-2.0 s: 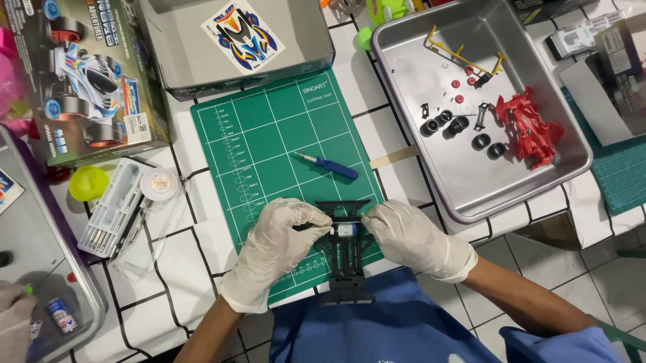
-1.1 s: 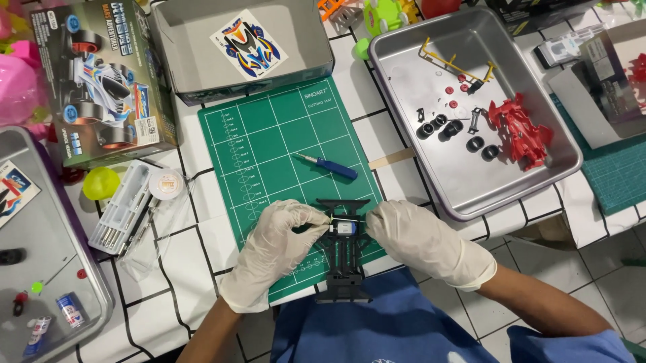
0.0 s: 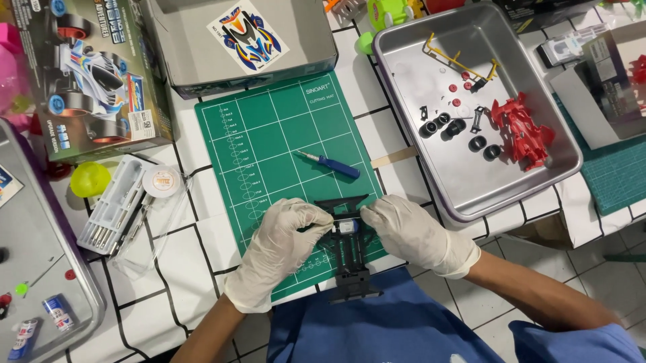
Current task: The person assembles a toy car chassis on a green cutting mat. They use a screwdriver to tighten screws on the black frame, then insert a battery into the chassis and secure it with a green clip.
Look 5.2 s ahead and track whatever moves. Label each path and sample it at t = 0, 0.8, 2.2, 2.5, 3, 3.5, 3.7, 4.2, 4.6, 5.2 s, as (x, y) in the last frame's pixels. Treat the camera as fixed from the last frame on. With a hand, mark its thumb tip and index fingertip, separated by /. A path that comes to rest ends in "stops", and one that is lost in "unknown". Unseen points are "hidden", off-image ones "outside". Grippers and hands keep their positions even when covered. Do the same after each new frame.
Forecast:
black toy car chassis with motor, axle and green gear: (349, 248) (350, 247) (349, 246) (350, 247) (349, 250) (352, 252) (352, 253) (343, 249) (336, 250) (334, 254)
left hand: (330, 226)/(335, 227) (328, 223)/(335, 227) (325, 218)/(328, 212) (326, 219)/(332, 215) (325, 229)/(332, 218) (336, 256)/(325, 223) (333, 246)/(325, 223) (330, 226)/(339, 225) (326, 227)/(333, 217) (328, 231)/(335, 220)
right hand: (381, 222)/(367, 214) (386, 213)/(382, 213) (381, 218)/(377, 221) (381, 221)/(376, 217) (378, 223)/(367, 215) (384, 208)/(379, 218) (381, 207)/(366, 206) (365, 225)/(368, 219) (371, 239)/(368, 233) (380, 228)/(385, 238)

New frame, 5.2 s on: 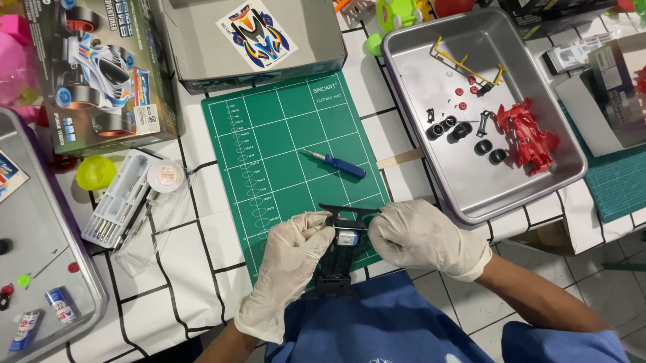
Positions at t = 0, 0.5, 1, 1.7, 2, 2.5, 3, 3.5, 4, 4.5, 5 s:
black toy car chassis with motor, axle and green gear: (339, 252) (336, 250) (344, 246) (342, 247) (341, 248) (341, 246) (349, 236) (352, 239) (352, 239) (354, 236) (347, 228)
left hand: (334, 229)/(341, 219) (329, 226)/(317, 240) (332, 226)/(336, 228) (330, 228)/(333, 238) (330, 225)/(324, 241) (327, 225)/(331, 215) (328, 232)/(333, 223) (332, 241)/(327, 227) (332, 242)/(329, 225) (330, 240)/(325, 221) (321, 226)/(317, 211)
right hand: (386, 228)/(390, 238) (380, 233)/(385, 241) (377, 221)/(372, 222) (378, 217)/(359, 213) (378, 222)/(361, 216) (367, 220)/(363, 215) (366, 207)/(365, 206) (358, 203)/(358, 206) (356, 204)/(362, 211) (363, 198)/(359, 197) (376, 184)/(359, 168)

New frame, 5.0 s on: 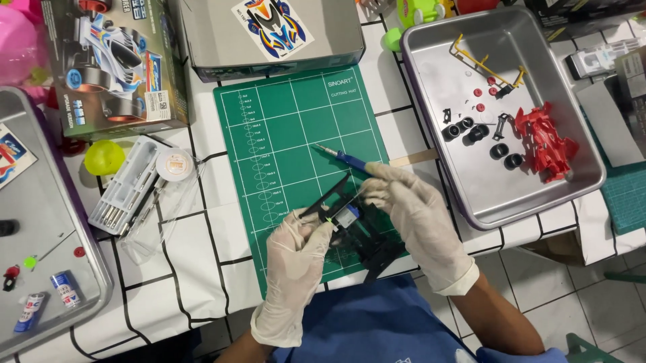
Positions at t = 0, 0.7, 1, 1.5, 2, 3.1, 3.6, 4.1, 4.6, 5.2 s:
black toy car chassis with motor, axle and green gear: (356, 228) (348, 251) (350, 254) (342, 256) (343, 255) (339, 252) (338, 257) (336, 260) (333, 256) (335, 254)
left hand: (329, 224)/(326, 208) (335, 226)/(333, 219) (335, 231)/(334, 221) (332, 229)/(330, 222) (329, 231)/(329, 226) (327, 234)/(320, 202) (318, 230)/(321, 218) (318, 233)/(319, 225) (314, 228)/(316, 217) (312, 231)/(313, 220)
right hand: (389, 185)/(372, 168) (378, 217)/(390, 222) (373, 227)/(379, 236) (375, 221)/(380, 227) (373, 224)/(376, 227) (365, 220)/(363, 222) (368, 224)/(361, 220) (365, 227)/(357, 226) (359, 226)/(356, 224) (365, 223)/(372, 226)

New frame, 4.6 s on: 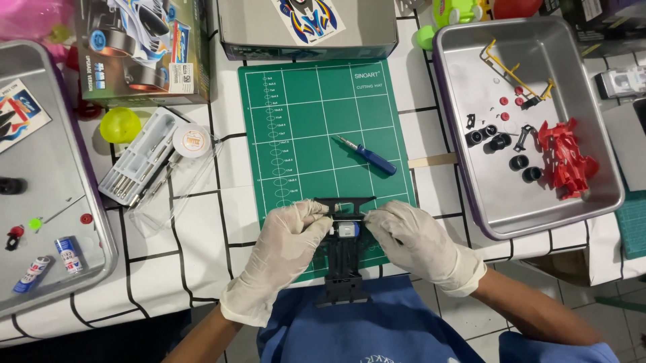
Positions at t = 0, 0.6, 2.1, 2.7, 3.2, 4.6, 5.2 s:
left hand: (326, 220)/(329, 210) (324, 223)/(325, 212) (339, 220)/(364, 247) (343, 222)/(348, 277) (343, 232)/(354, 285) (331, 217)/(357, 249) (342, 223)/(352, 239)
right hand: (373, 223)/(370, 220) (378, 220)/(385, 224) (376, 229)/(376, 227) (385, 235)/(392, 248) (377, 236)/(382, 244) (384, 238)/(384, 251) (368, 234)/(365, 237)

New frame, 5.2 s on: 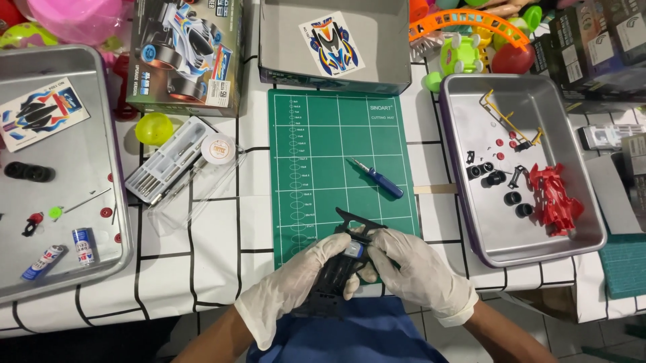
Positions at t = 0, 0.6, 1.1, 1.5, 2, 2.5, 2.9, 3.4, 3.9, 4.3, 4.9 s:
black toy car chassis with motor, axle and green gear: (340, 263) (338, 263) (339, 264) (337, 265) (337, 266) (338, 268) (341, 271) (342, 278) (345, 282) (349, 280) (342, 276)
left hand: (350, 237)/(358, 253) (345, 233)/(350, 254) (342, 234)/(352, 234) (346, 234)/(348, 272) (341, 238)/(374, 245) (337, 251)/(372, 235) (336, 262)/(367, 240) (345, 258)/(379, 247) (358, 261)/(379, 252) (342, 264)/(362, 244) (348, 253)/(370, 262)
right hand: (375, 249)/(371, 251) (375, 251)/(370, 237) (377, 245)/(372, 240) (384, 242)/(374, 242) (374, 243)/(372, 249) (385, 245)/(367, 245) (384, 254)/(373, 255) (382, 265)/(384, 264) (382, 259)/(396, 270) stops

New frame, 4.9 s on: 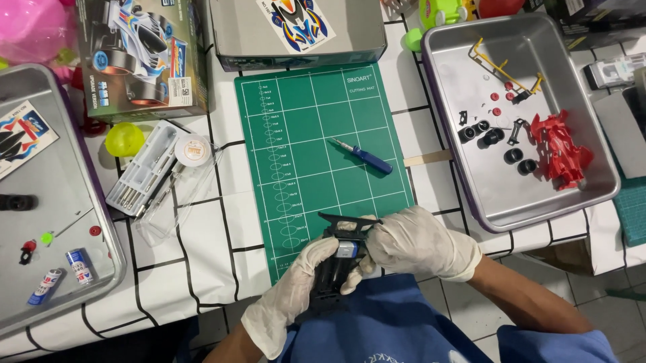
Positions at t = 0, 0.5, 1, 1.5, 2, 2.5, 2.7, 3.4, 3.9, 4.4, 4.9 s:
left hand: (340, 240)/(365, 245) (327, 237)/(359, 228) (324, 242)/(363, 219) (325, 255)/(346, 238) (338, 239)/(352, 270) (334, 236)/(368, 247) (332, 234)/(358, 273) (334, 243)/(372, 237) (319, 231)/(371, 256) (326, 264)/(330, 233) (307, 259)/(368, 246)
right hand: (375, 237)/(390, 247) (371, 240)/(357, 236) (374, 243)/(369, 240) (377, 231)/(393, 248) (365, 248)/(386, 256) (357, 267)/(382, 244) (368, 257)/(380, 245) (374, 247)/(374, 255) (373, 240)/(370, 239) (388, 246)/(378, 245) (374, 249)/(375, 250)

